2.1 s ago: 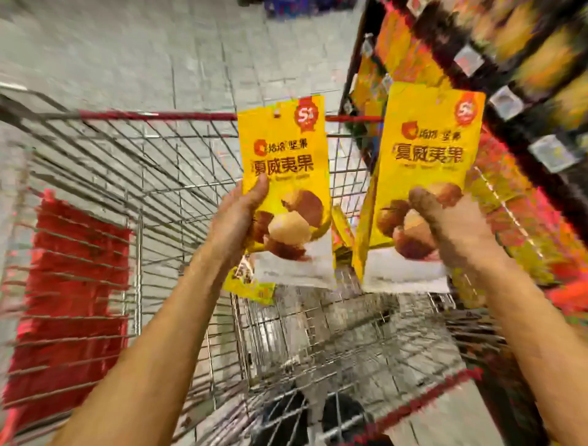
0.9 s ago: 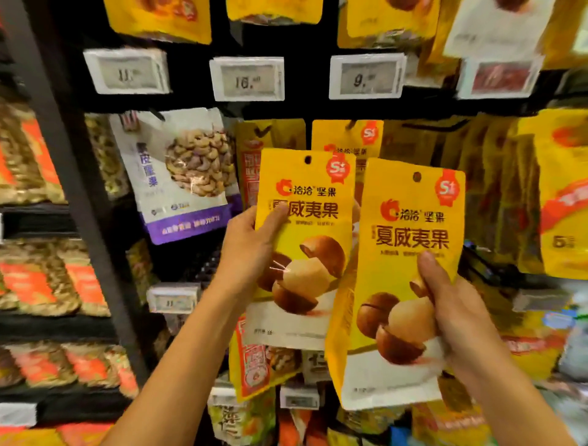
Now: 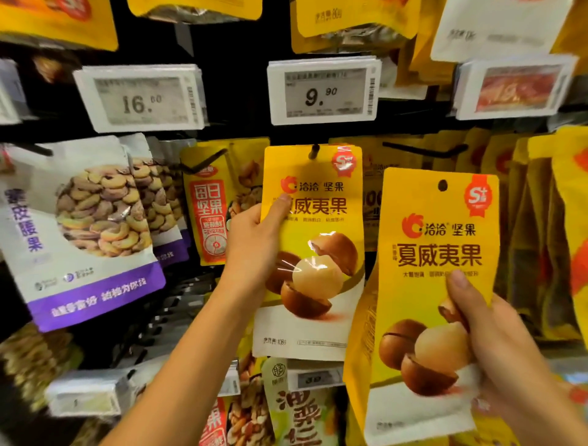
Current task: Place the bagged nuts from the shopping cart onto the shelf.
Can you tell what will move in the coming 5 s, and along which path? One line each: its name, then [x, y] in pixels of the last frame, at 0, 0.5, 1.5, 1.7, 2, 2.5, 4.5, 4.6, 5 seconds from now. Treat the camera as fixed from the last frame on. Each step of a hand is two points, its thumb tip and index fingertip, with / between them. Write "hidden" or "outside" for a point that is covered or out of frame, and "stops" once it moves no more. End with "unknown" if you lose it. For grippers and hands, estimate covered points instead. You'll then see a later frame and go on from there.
yellow and white macadamia bag: [311, 252] [277, 237] hidden hidden hidden hidden hidden hidden hidden
bunch of yellow and white macadamia bags: [430, 305] [342, 266] [318, 260] [317, 242] [319, 232] [317, 220] stops
left hand: [287, 192]/[304, 205] [252, 179]/[278, 195] [271, 163]/[291, 191] [273, 181]/[287, 199] [278, 237]/[287, 226] outside unknown
right hand: [465, 284]/[423, 259] [359, 242]/[350, 230] [347, 212]/[329, 233] [340, 223]/[334, 227] [354, 243]/[346, 241] outside/[278, 443] unknown

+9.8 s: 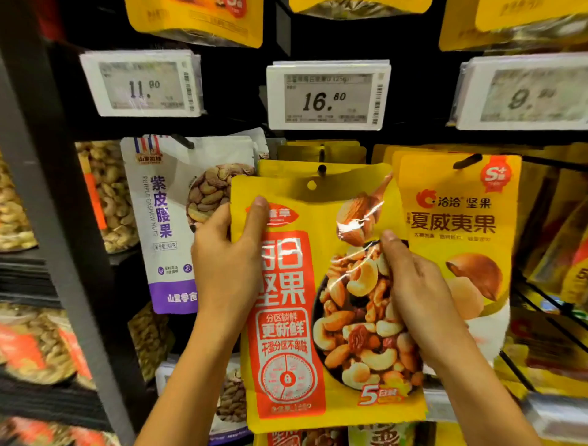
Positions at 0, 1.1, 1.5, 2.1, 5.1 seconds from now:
bunch of yellow mixed nut bags with red labels: [326, 299] [322, 251] [327, 234] [324, 252] [324, 252]
left hand: [260, 196]/[268, 216] [317, 317]/[311, 272] [308, 293]/[312, 253] outside unknown
right hand: [380, 229]/[364, 273] [326, 310]/[333, 268] [334, 295]/[331, 265] outside unknown

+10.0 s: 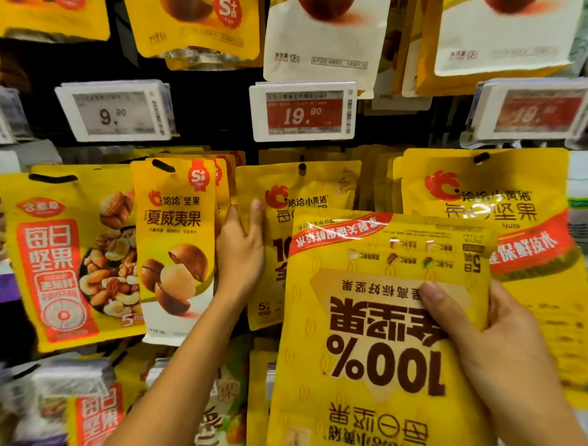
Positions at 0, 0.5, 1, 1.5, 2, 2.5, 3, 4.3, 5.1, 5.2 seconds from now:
yellow 100% nuts bag: [289, 235] [295, 267] [295, 267] [295, 267] [295, 267] [295, 267] hidden hidden hidden hidden
yellow 100% nuts bag: [386, 345] [352, 359] [275, 315] [304, 324] [314, 271] [321, 274] [315, 166] stops
left hand: [258, 200]/[257, 196] [294, 371]/[296, 237] outside/[187, 393] outside/[164, 397] [236, 196]/[246, 209] [257, 197]/[255, 197] [194, 372]/[211, 364] unknown
right hand: [436, 295]/[431, 274] [294, 368]/[297, 312] outside [399, 404]/[364, 364] [347, 232]/[319, 245] [351, 233]/[333, 242] [267, 367]/[259, 353] unknown

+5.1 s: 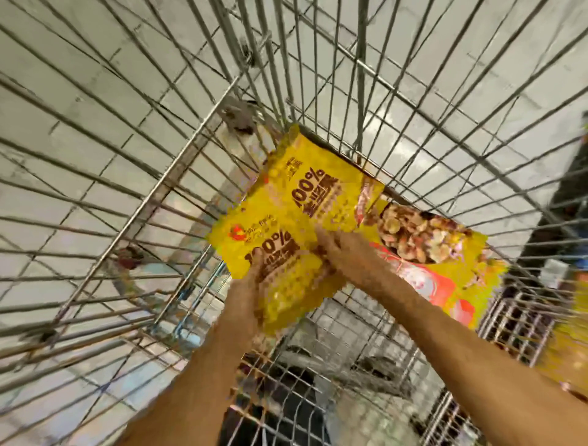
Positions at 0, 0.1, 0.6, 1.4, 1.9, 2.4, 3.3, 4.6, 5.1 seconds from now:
yellow 100% nuts bag: [274, 257] [265, 288] [243, 297] hidden hidden hidden hidden hidden hidden
yellow 100% nuts bag: [320, 184] [314, 191] [296, 210] hidden hidden hidden hidden hidden hidden
left hand: [263, 258]/[280, 270] [258, 284]/[260, 291] [230, 286]/[229, 291] unknown
right hand: [317, 229]/[321, 251] [326, 207]/[326, 230] [296, 217]/[332, 177] unknown

